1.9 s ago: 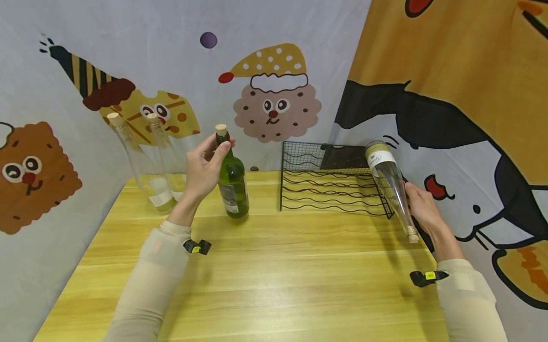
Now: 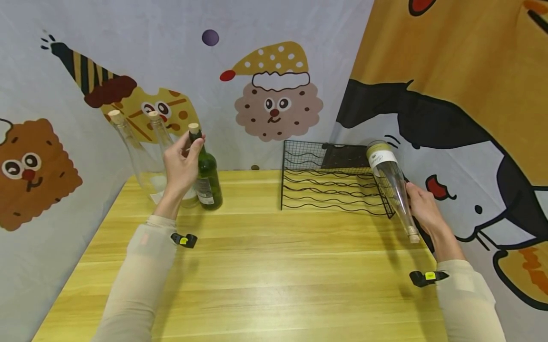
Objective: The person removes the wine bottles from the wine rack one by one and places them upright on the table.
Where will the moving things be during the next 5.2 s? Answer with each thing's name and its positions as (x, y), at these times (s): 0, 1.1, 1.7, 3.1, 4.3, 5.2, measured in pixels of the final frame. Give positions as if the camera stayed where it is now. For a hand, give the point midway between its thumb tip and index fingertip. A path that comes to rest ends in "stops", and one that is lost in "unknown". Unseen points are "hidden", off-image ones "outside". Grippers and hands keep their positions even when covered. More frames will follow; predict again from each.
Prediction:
left hand: (203, 134) (198, 134) (193, 132) (198, 121) (282, 159) (291, 164)

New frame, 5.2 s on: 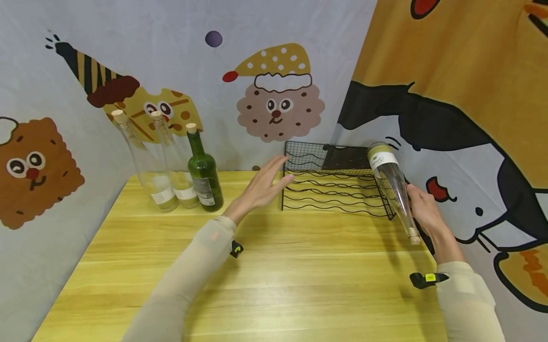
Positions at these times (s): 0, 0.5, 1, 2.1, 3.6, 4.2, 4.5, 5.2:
right hand: (412, 185) (410, 186) (411, 185) (410, 188) (417, 202) (414, 216) (414, 222) (411, 225)

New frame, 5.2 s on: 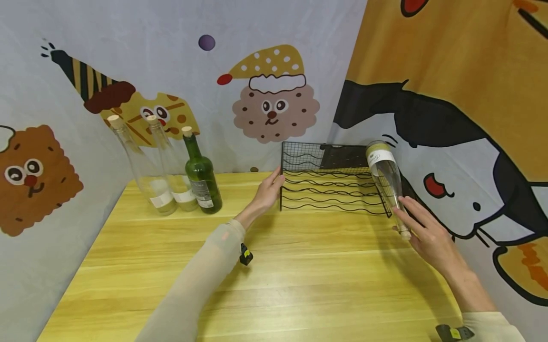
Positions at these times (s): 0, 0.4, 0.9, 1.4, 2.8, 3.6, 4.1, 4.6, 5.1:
clear corked glass bottle: (387, 182) (385, 182) (385, 182) (382, 177) (383, 165) (377, 170) (358, 182) (342, 197) (322, 208)
right hand: (408, 222) (405, 217) (399, 212) (389, 200) (388, 169) (394, 178) (384, 184) (368, 193) (338, 194)

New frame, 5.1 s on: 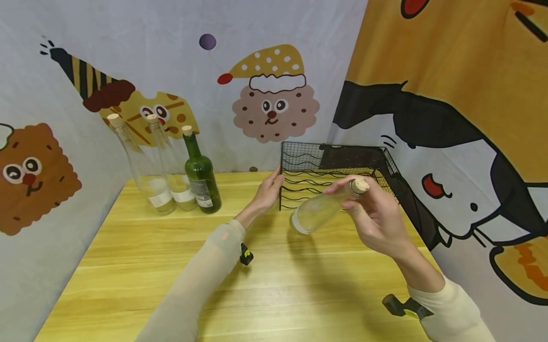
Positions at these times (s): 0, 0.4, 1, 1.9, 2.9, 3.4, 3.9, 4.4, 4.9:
clear corked glass bottle: (323, 208) (310, 221) stops
right hand: (339, 194) (322, 196) (319, 194) (317, 190) (320, 186) (328, 185) (354, 172) (382, 165) (395, 168)

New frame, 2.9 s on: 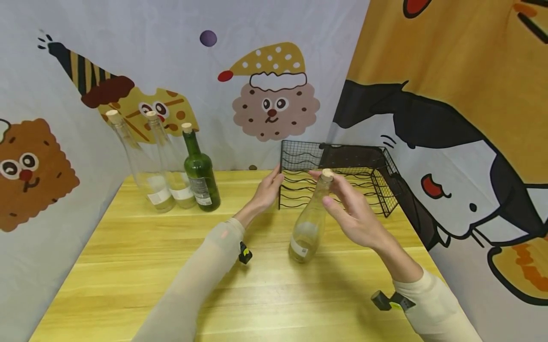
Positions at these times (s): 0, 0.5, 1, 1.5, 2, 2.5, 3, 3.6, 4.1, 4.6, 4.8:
right hand: (320, 185) (329, 184) (355, 172) (382, 164) (395, 168) (402, 173) (404, 176) (409, 178) stops

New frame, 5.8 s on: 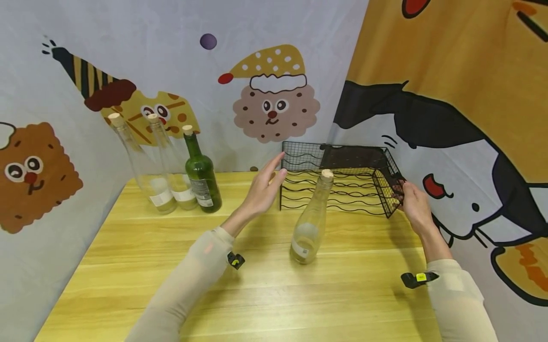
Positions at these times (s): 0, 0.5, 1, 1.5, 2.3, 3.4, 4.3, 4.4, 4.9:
clear corked glass bottle: (310, 223) (310, 223) (310, 223) (310, 223) (310, 224) (276, 205) (243, 181) (241, 179) (232, 172)
left hand: (286, 159) (296, 162) (318, 177) (329, 187) (332, 192) (289, 165) (246, 137) (244, 134) (232, 128)

